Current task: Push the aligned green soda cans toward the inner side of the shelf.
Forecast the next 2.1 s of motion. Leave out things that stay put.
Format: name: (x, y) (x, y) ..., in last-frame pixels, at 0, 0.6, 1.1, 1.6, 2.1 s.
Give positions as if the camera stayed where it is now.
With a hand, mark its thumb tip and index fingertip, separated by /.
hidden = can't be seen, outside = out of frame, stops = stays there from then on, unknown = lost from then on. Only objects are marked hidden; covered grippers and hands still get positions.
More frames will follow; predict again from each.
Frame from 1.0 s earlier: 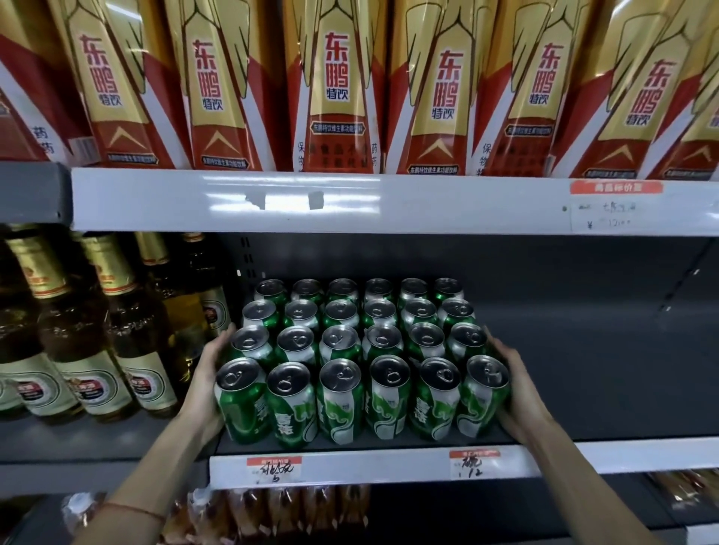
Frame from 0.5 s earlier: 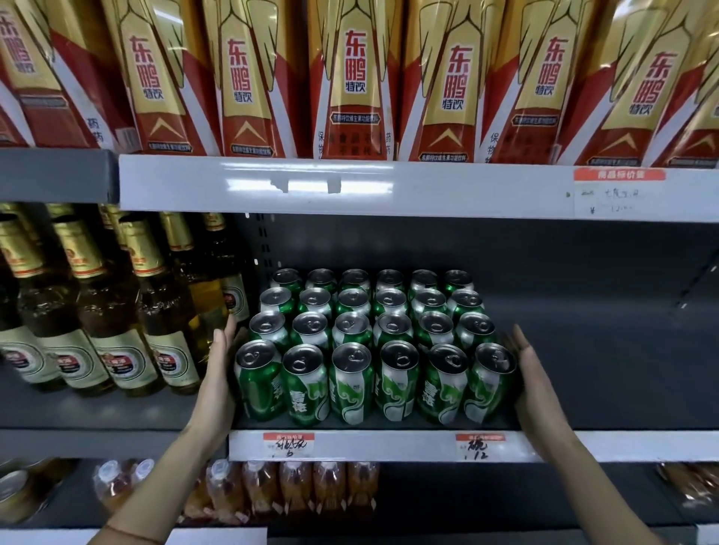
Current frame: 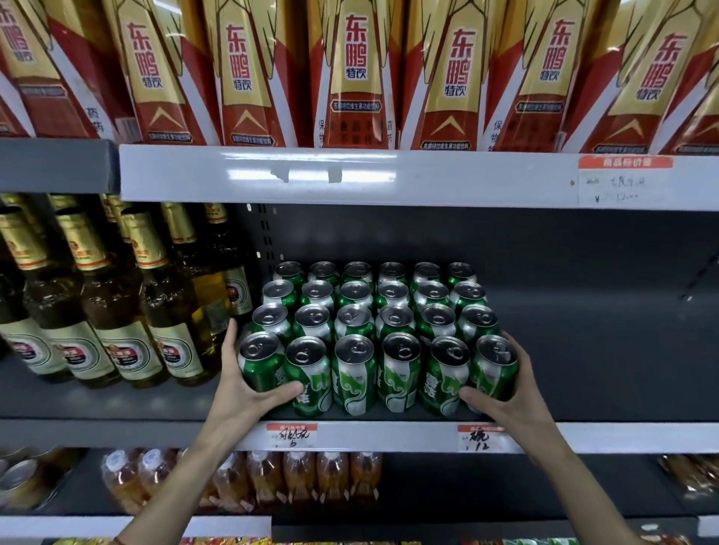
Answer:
right hand: (462, 401)/(492, 333) (463, 400)/(499, 333) (443, 406)/(529, 331) (443, 402)/(530, 330) (446, 400)/(525, 331)

